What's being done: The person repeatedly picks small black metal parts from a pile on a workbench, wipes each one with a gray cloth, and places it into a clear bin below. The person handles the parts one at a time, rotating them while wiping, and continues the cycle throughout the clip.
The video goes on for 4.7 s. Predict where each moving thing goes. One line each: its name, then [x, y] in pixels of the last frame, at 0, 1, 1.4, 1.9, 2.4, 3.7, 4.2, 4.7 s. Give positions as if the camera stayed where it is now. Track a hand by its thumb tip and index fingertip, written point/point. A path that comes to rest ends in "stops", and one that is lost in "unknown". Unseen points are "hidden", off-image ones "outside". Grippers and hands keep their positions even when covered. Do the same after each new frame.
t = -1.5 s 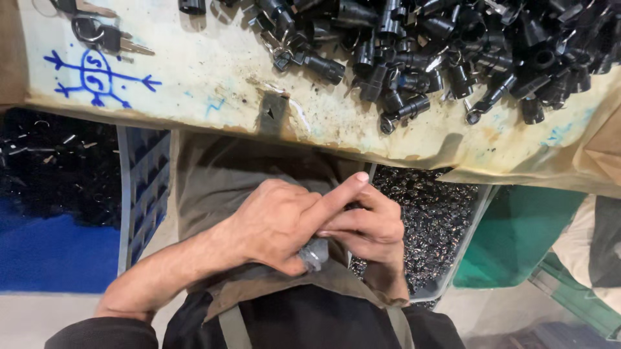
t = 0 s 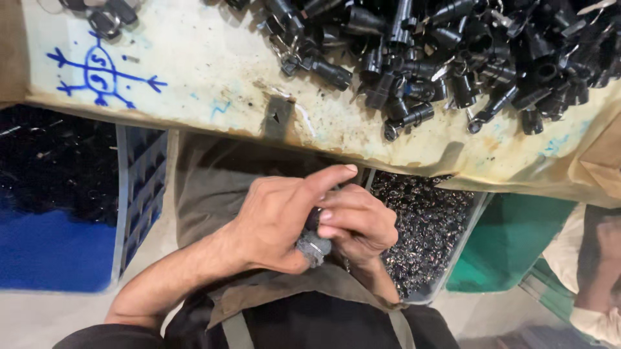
black lock barrel with keys: hidden hidden [141, 32] [309, 204] hidden hidden hidden hidden
black lock barrel with keys: hidden hidden outside outside outside [292, 174] hidden hidden
small round black switch cap: hidden [346, 177] [343, 163] [315, 204] hidden hidden hidden hidden
left hand: [321, 235]/[345, 164] outside [173, 52]/outside [307, 228]/[347, 147] [175, 183]/[168, 101] [296, 195]/[315, 119] [307, 231]/[335, 153] [197, 196]/[160, 109]
right hand: [315, 228]/[330, 212] [364, 183]/[340, 156] [353, 175]/[347, 153] [313, 215]/[325, 201] [340, 176]/[359, 139] [321, 200]/[339, 186] [300, 206]/[311, 198] [398, 184]/[392, 176]

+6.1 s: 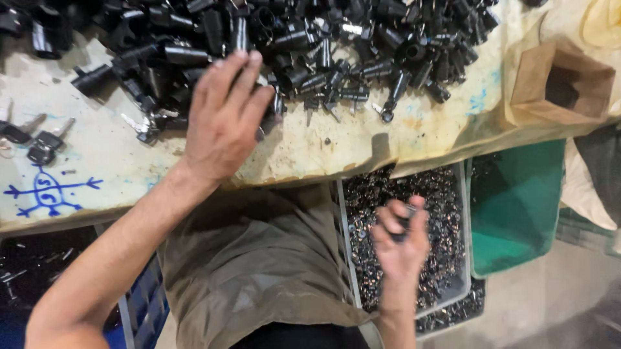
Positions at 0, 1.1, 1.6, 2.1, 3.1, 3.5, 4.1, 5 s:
black lock barrel with keys: hidden [248, 236] [238, 230] [227, 286] [243, 299] hidden hidden hidden
small round black switch cap: [409, 209] [321, 203] [305, 153] [351, 153] [298, 153] [301, 151] [308, 186] [260, 199]
left hand: [270, 107]/[265, 84] [280, 239]/[267, 212] [260, 234]/[254, 209] [289, 303]/[269, 297] [284, 326]/[267, 318] [290, 283]/[308, 268] [272, 240]/[282, 187] [231, 228]/[231, 185]
right hand: [427, 218]/[420, 207] [338, 201]/[331, 195] [316, 153]/[313, 148] [362, 158]/[354, 144] [310, 155]/[302, 148] [314, 148]/[310, 143] [322, 180]/[314, 176] [272, 194]/[267, 190]

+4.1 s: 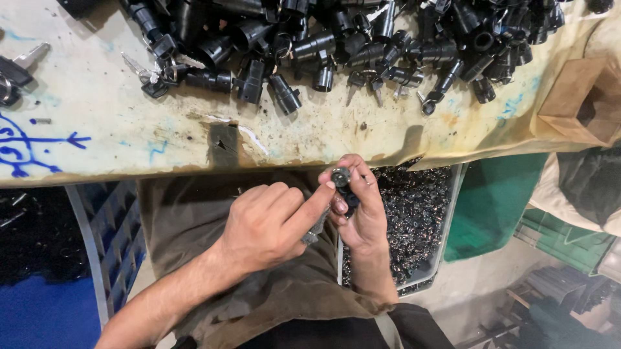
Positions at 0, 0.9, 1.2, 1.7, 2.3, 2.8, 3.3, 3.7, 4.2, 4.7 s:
black lock barrel with keys: hidden hidden hidden outside [251, 235] [252, 233] [260, 237] [246, 217] [231, 236] [216, 256]
small round black switch cap: [340, 177] [291, 188] [287, 186] [279, 182] [291, 189] [298, 202] [287, 207] [286, 210] hidden hidden
left hand: [300, 236]/[328, 185] [256, 218]/[272, 177] [234, 214]/[256, 164] outside [276, 223]/[265, 210] [272, 219]/[258, 209] [272, 224]/[267, 214] [270, 217]/[258, 189] [262, 263]/[288, 178] [219, 277]/[221, 192]
right hand: [358, 174]/[347, 167] [307, 186]/[299, 178] [285, 176]/[280, 174] [295, 165]/[259, 148] [311, 184]/[291, 178] [315, 200]/[302, 187] [300, 203]/[299, 189] [304, 207]/[300, 198] [274, 245]/[273, 234] [256, 247]/[254, 237]

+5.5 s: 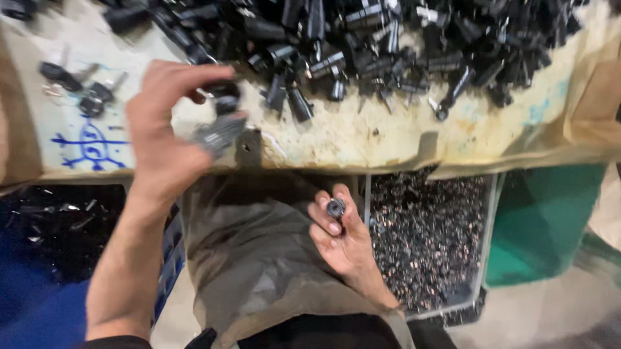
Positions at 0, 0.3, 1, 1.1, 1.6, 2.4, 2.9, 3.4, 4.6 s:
black lock barrel with keys: [224, 97] [263, 218] hidden hidden hidden hidden hidden hidden hidden
black lock barrel with keys: hidden hidden hidden hidden hidden [60, 143] [289, 235] hidden hidden
small round black switch cap: [335, 207] [333, 223] hidden hidden hidden hidden hidden hidden hidden
small round black switch cap: hidden hidden hidden hidden [308, 194] [333, 202] [301, 235] hidden hidden
left hand: [244, 118]/[226, 80] [287, 235]/[302, 204] [305, 261]/[318, 184] [297, 264]/[317, 184] [113, 252]/[61, 194] [163, 123]/[154, 112] [300, 252]/[302, 187] [213, 243]/[203, 179] [275, 220]/[259, 211]
right hand: [352, 214]/[342, 201] [344, 234]/[347, 214] [308, 240]/[315, 229] [311, 240]/[311, 229] [324, 187]/[300, 174] [350, 201]/[336, 188] [306, 240]/[315, 230] [310, 212]/[308, 195] [339, 219]/[336, 200]

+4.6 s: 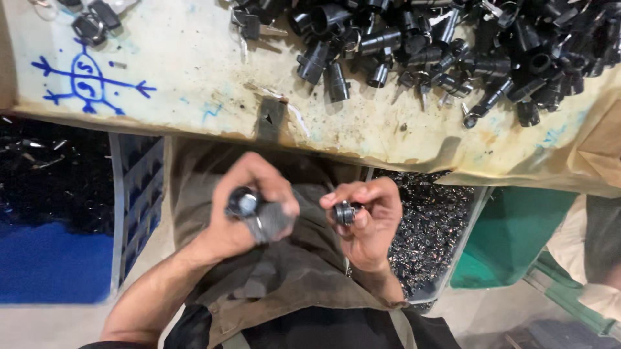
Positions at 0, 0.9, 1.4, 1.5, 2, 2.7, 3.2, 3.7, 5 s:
small round black switch cap: hidden hidden [335, 194] [355, 204] [351, 232] hidden hidden hidden hidden
left hand: [294, 204]/[274, 190] [267, 249]/[314, 168] [271, 64]/[219, 2] [296, 11]/outside [314, 223]/[324, 174] [281, 265]/[343, 186] [282, 256]/[334, 174] unknown
right hand: [364, 215]/[361, 194] [290, 232]/[280, 223] [357, 192]/[322, 177] [374, 203]/[347, 176] [361, 245]/[362, 216] [309, 240]/[316, 230] [301, 229]/[305, 218] [436, 179]/[454, 176] [479, 229]/[482, 218]

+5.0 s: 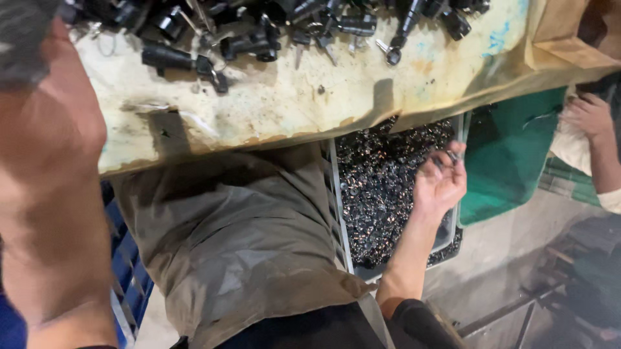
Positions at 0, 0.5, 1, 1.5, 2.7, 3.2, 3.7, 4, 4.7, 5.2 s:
black lock barrel with keys: [167, 58] [167, 58] [167, 58] [167, 58] [167, 58] [101, 182] [238, 237] hidden hidden hidden
small round black switch cap: [450, 156] [320, 188] [284, 206] [287, 197] hidden hidden hidden hidden hidden hidden
small round black switch cap: hidden hidden hidden hidden [275, 191] [285, 181] [271, 208] [267, 225] hidden hidden
small round black switch cap: hidden hidden hidden hidden hidden hidden hidden hidden [278, 160] [287, 190]
left hand: [152, 72]/[112, 9] [283, 217]/[271, 201] [268, 221]/[262, 205] [271, 225]/[266, 206] [107, 213]/[87, 145] [164, 197]/[151, 161] [251, 231]/[244, 210] [269, 242]/[251, 174] [58, 271]/outside [127, 68]/[110, 14]
right hand: [463, 157]/[462, 144] [341, 181]/[324, 174] [298, 207]/[296, 196] [303, 189]/[297, 183] [292, 176]/[267, 187] [306, 183]/[297, 172] [280, 220]/[288, 208] [274, 234]/[276, 224] [289, 162]/[269, 136] [311, 182]/[283, 174]

